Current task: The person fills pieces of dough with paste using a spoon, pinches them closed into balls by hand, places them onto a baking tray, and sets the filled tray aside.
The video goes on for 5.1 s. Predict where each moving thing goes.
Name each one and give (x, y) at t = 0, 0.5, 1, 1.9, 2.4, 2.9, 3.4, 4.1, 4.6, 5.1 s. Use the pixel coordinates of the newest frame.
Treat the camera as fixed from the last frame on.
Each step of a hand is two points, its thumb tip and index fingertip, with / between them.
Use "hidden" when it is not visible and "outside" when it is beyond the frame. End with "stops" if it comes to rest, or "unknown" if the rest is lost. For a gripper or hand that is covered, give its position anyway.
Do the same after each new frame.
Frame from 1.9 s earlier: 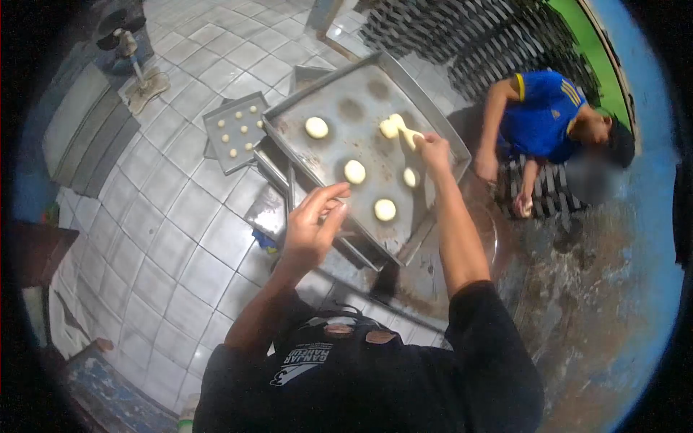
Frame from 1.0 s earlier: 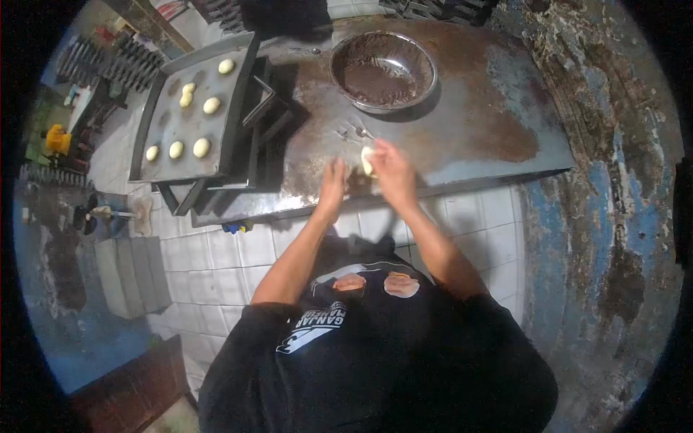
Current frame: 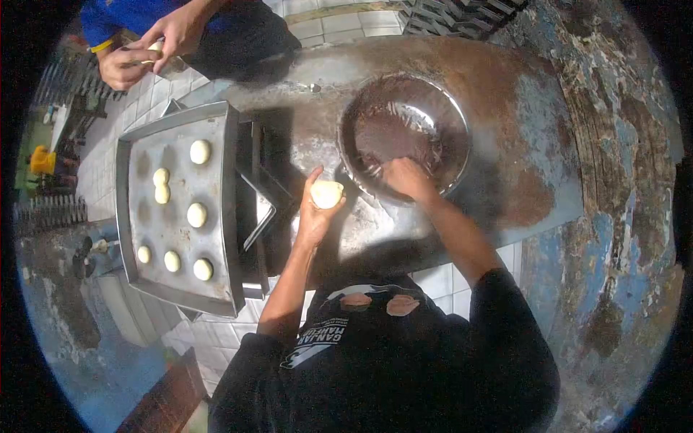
pale yellow dough ball: (326, 194) (349, 173) (371, 241) (389, 330) (318, 365) (207, 341) (144, 271) (141, 165) stops
pale yellow dough ball: (162, 194) (162, 194) (162, 194) (162, 194) (162, 194) (162, 194) (162, 194) (162, 194) (235, 273) (380, 286)
metal spoon: (381, 166) (366, 176) (376, 209) hidden hidden (376, 208) stops
left hand: (346, 198)/(327, 171) (358, 177)/(340, 165) (388, 262)/(378, 238) (413, 331)/(404, 310) (353, 393)/(344, 359) (178, 360)/(183, 327) (130, 319)/(120, 304) (143, 333)/(136, 322) (200, 317)/(212, 310) (351, 313)/(360, 294)
right hand: (384, 169)/(387, 169) (375, 201)/(372, 188) (389, 246)/(394, 222) (417, 362)/(410, 356) (350, 375)/(340, 353) (190, 367)/(186, 348) (129, 282)/(135, 275) (135, 175)/(141, 162) (208, 345)/(200, 336) (391, 328)/(391, 311)

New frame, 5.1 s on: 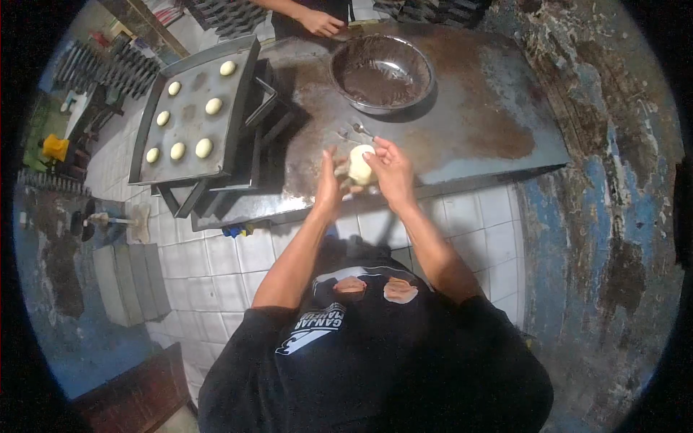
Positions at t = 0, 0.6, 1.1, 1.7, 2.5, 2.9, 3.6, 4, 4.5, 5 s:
pale yellow dough ball: (362, 163) (323, 126) (319, 94) (333, 97) (359, 130) (346, 149) (203, 146) (163, 124) (166, 120) (168, 117)
metal spoon: (363, 130) (352, 130) (350, 86) (344, 95) hidden hidden (278, 135) hidden hidden hidden
left hand: (329, 153)/(340, 150) (339, 124)/(327, 105) (330, 87)/(323, 78) (332, 95)/(324, 88) (377, 121)/(374, 114) (365, 146)/(359, 130) (176, 154)/(193, 121) (139, 152)/(132, 149) (139, 226)/(134, 220) (138, 262)/(135, 257)
right hand: (367, 154)/(366, 143) (355, 145)/(354, 144) (357, 86)/(356, 91) (359, 108)/(355, 101) (379, 128)/(381, 111) (366, 149)/(355, 131) (199, 156)/(204, 140) (157, 119)/(165, 119) (173, 119)/(177, 106) (140, 105)/(154, 100)

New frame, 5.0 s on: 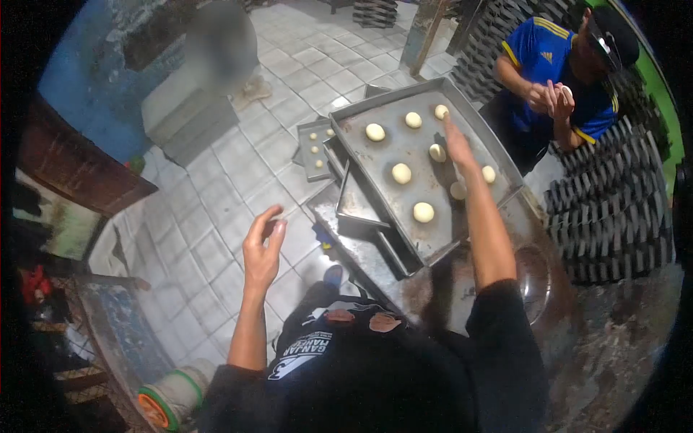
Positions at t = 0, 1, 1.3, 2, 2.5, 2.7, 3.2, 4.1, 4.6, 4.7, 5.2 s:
square metal baking tray: (428, 168) (427, 162) (436, 166) (340, 111) (285, 109) (308, 132) (327, 145) (332, 138) (332, 138) (332, 138) hidden
pale yellow dough ball: (441, 111) (441, 111) (441, 113) (342, 61) (281, 82) (306, 104) (322, 122) (322, 122) (322, 122) (322, 122) hidden
pale yellow dough ball: (436, 153) (436, 153) (429, 146) (333, 81) (285, 97) (308, 119) (327, 133) (327, 133) (327, 133) hidden hidden
left hand: (281, 225)/(279, 209) (329, 109)/(329, 96) (350, 103)/(347, 104) (270, 81)/(270, 89) (241, 99)/(239, 103) (270, 118)/(267, 122) (295, 139)/(294, 140) (240, 130)/(241, 130) (257, 65)/(258, 67) (276, 40)/(277, 42) (308, 18)/(307, 22)
right hand: (445, 116)/(443, 118) (446, 242)/(451, 245) (442, 242)/(452, 239) (329, 141)/(351, 146) (298, 136)/(306, 136) (322, 158)/(329, 158) (338, 184)/(339, 191) (288, 192)/(292, 194) (311, 98)/(312, 100) (306, 92)/(309, 94) (349, 49)/(350, 54)

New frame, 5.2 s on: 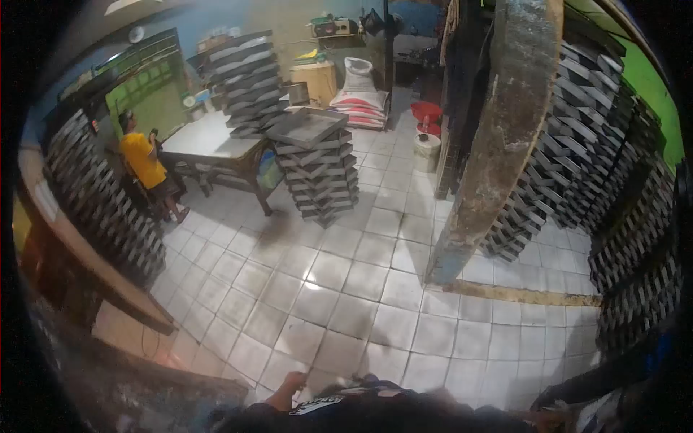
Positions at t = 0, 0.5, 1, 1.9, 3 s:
left hand: (309, 373)/(308, 375) (328, 231)/(329, 234) (385, 130)/(385, 134) (338, 108)/(337, 111) (269, 94)/(267, 97)
right hand: (419, 391)/(423, 394) (415, 229)/(418, 232) (434, 181)/(434, 184) (385, 112)/(386, 114) (308, 100)/(309, 102)

